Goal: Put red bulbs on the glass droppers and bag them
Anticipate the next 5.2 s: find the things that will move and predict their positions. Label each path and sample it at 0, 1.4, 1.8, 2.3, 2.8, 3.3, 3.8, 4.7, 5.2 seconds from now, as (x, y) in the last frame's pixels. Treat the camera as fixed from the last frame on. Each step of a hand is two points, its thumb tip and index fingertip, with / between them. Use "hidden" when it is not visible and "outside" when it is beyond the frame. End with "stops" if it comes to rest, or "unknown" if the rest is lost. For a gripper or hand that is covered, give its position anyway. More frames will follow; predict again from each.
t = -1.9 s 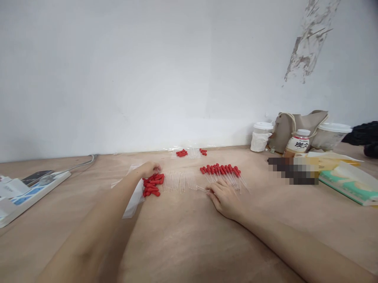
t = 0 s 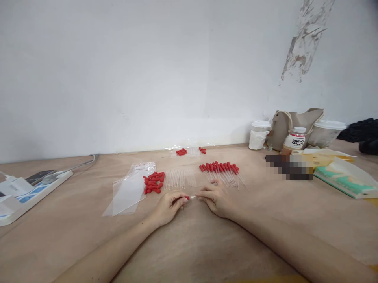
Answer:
red rubber bulb: (185, 197) (186, 198) (202, 165) hidden hidden hidden hidden hidden hidden
clear glass dropper tube: (196, 197) (196, 201) (206, 172) hidden hidden hidden hidden hidden hidden
red rubber bulb: hidden hidden hidden hidden hidden hidden (169, 181) (181, 194) (182, 197)
clear glass dropper tube: hidden hidden hidden hidden hidden (195, 174) (203, 183) (194, 194) (195, 196)
left hand: (187, 198)/(190, 204) (183, 202)/(187, 191) (181, 201)/(185, 197) (181, 201)/(185, 201) (181, 202)/(186, 201) (163, 183)/(159, 184) (171, 182)/(171, 182) (184, 198)/(181, 193) (186, 198)/(189, 200)
right hand: (202, 196)/(195, 196) (201, 201)/(202, 204) (208, 170)/(211, 178) (206, 172)/(211, 177) (194, 175)/(197, 177) (196, 170)/(198, 176) (206, 187)/(203, 186) (201, 197)/(199, 197) (201, 196)/(198, 199)

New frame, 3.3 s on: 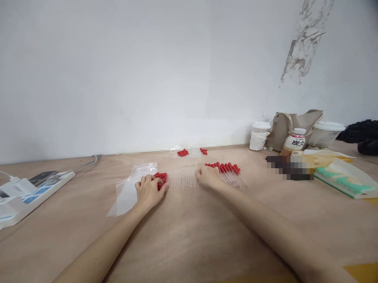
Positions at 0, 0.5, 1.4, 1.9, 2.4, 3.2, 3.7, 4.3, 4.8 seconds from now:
red rubber bulb: hidden (173, 182) (185, 195) (186, 197) (186, 200) (185, 201) (232, 166) hidden hidden
clear glass dropper tube: (198, 175) (206, 184) (197, 195) (198, 197) (197, 199) (195, 200) hidden hidden hidden
left hand: (166, 184)/(162, 184) (174, 183)/(174, 183) (188, 198)/(185, 193) (189, 198)/(193, 200) (191, 202)/(191, 204) (191, 202)/(189, 203) (184, 200)/(186, 195) (184, 200)/(186, 198) (185, 199)/(187, 198)
right hand: (199, 171)/(201, 177) (209, 187)/(206, 186) (205, 197)/(203, 198) (204, 196)/(201, 199) (204, 198)/(202, 201) (199, 201)/(200, 203) (230, 169)/(230, 173) (227, 171)/(227, 173) (202, 174)/(205, 177)

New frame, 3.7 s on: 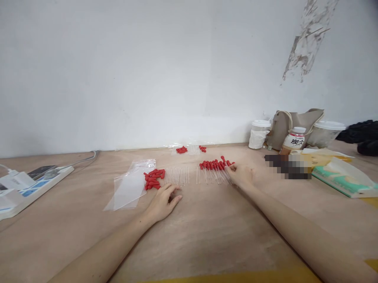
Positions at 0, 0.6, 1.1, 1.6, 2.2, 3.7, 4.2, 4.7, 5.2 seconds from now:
red rubber bulb: hidden hidden hidden hidden (161, 174) (183, 191) (186, 199) (184, 200) (184, 189)
clear glass dropper tube: (197, 176) (197, 176) (197, 176) (201, 177) (206, 178) (193, 190) (193, 195) (193, 199) (195, 192)
left hand: (180, 196)/(182, 192) (181, 196)/(182, 194) (181, 195)/(184, 194) (181, 195)/(183, 194) (164, 175)/(161, 177) (184, 193)/(187, 194) (187, 198)/(189, 202) (188, 202)/(189, 203) (183, 194)/(185, 182)
right hand: (227, 166)/(227, 171) (224, 169)/(224, 171) (200, 171)/(203, 174) (198, 172)/(200, 174) (210, 180)/(211, 182) (201, 190)/(194, 190) (204, 192)/(194, 193) (198, 198)/(198, 204) (202, 192)/(204, 196)

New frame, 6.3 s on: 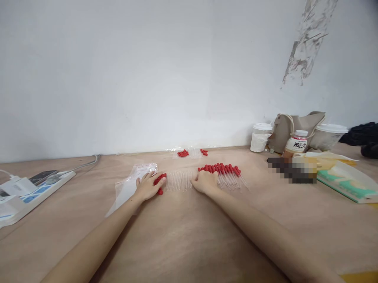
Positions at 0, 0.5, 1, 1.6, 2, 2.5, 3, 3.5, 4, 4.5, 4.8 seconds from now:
red rubber bulb: hidden (166, 177) (173, 178) (178, 178) (184, 198) (185, 204) (184, 205) (185, 208) (186, 202) (202, 167) hidden
clear glass dropper tube: hidden hidden hidden (210, 182) (196, 197) (196, 201) (195, 203) (194, 207) (196, 203) (206, 175) hidden
left hand: (164, 178)/(163, 173) (170, 176)/(170, 177) (168, 175)/(168, 175) (178, 180)/(179, 178) (186, 201)/(190, 198) (189, 204)/(190, 206) (189, 206)/(189, 208) (191, 209)/(191, 211) (187, 204)/(189, 197) (185, 202)/(180, 205) (184, 202)/(186, 197)
right hand: (194, 179)/(198, 182) (198, 176)/(201, 177) (205, 178)/(204, 181) (217, 183)/(211, 179) (205, 197)/(201, 199) (204, 199)/(199, 202) (203, 203)/(200, 206) (199, 205)/(201, 212) (202, 205)/(203, 208) (207, 173)/(210, 179) (205, 174)/(212, 179)

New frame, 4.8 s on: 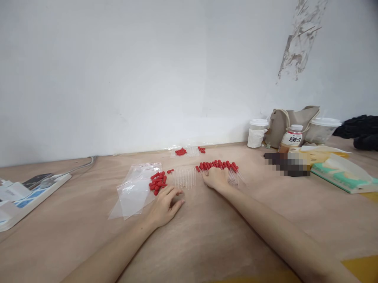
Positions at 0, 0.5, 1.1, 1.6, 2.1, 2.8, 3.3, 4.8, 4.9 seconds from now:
red rubber bulb: (171, 171) (171, 171) (170, 170) (184, 201) (185, 197) (188, 206) (186, 207) (191, 180) (197, 168)
clear glass dropper tube: hidden hidden hidden (208, 180) (197, 198) (198, 201) (198, 205) (201, 186) (203, 176)
left hand: (183, 200)/(184, 195) (176, 192)/(176, 193) (171, 166)/(169, 165) (178, 205)/(186, 203) (186, 198)/(187, 200) (191, 206)/(193, 211) (192, 208)/(192, 212) (185, 203)/(181, 182) (185, 202)/(183, 187)
right hand: (203, 172)/(210, 176) (198, 175)/(201, 178) (198, 175)/(199, 176) (214, 183)/(206, 179) (206, 198)/(203, 200) (206, 198)/(200, 201) (206, 204)/(206, 209) (205, 188)/(204, 193) (206, 176)/(207, 183)

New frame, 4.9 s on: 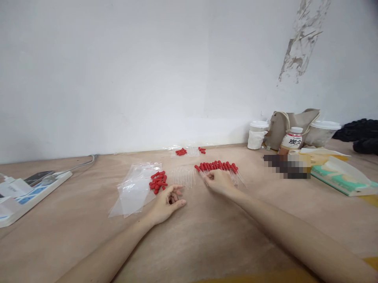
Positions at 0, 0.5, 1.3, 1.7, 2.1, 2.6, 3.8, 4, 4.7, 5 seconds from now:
red rubber bulb: hidden hidden hidden (160, 182) (180, 189) (184, 197) (185, 204) (185, 207) (188, 199) (186, 199)
clear glass dropper tube: hidden hidden hidden (197, 172) (203, 183) (201, 188) (197, 202) (197, 204) (199, 197) (197, 199)
left hand: (184, 201)/(183, 187) (187, 206)/(189, 200) (165, 188)/(164, 186) (161, 184)/(161, 183) (176, 191)/(176, 192) (186, 198)/(187, 200) (191, 205)/(189, 211) (192, 208)/(191, 213) (186, 204)/(187, 190) (187, 201)/(188, 199)
right hand: (206, 176)/(207, 183) (202, 172)/(206, 177) (196, 175)/(197, 176) (199, 174)/(201, 176) (211, 188)/(205, 185) (208, 192)/(205, 194) (207, 201)/(204, 205) (204, 204)/(204, 209) (206, 196)/(202, 198) (204, 200)/(202, 202)

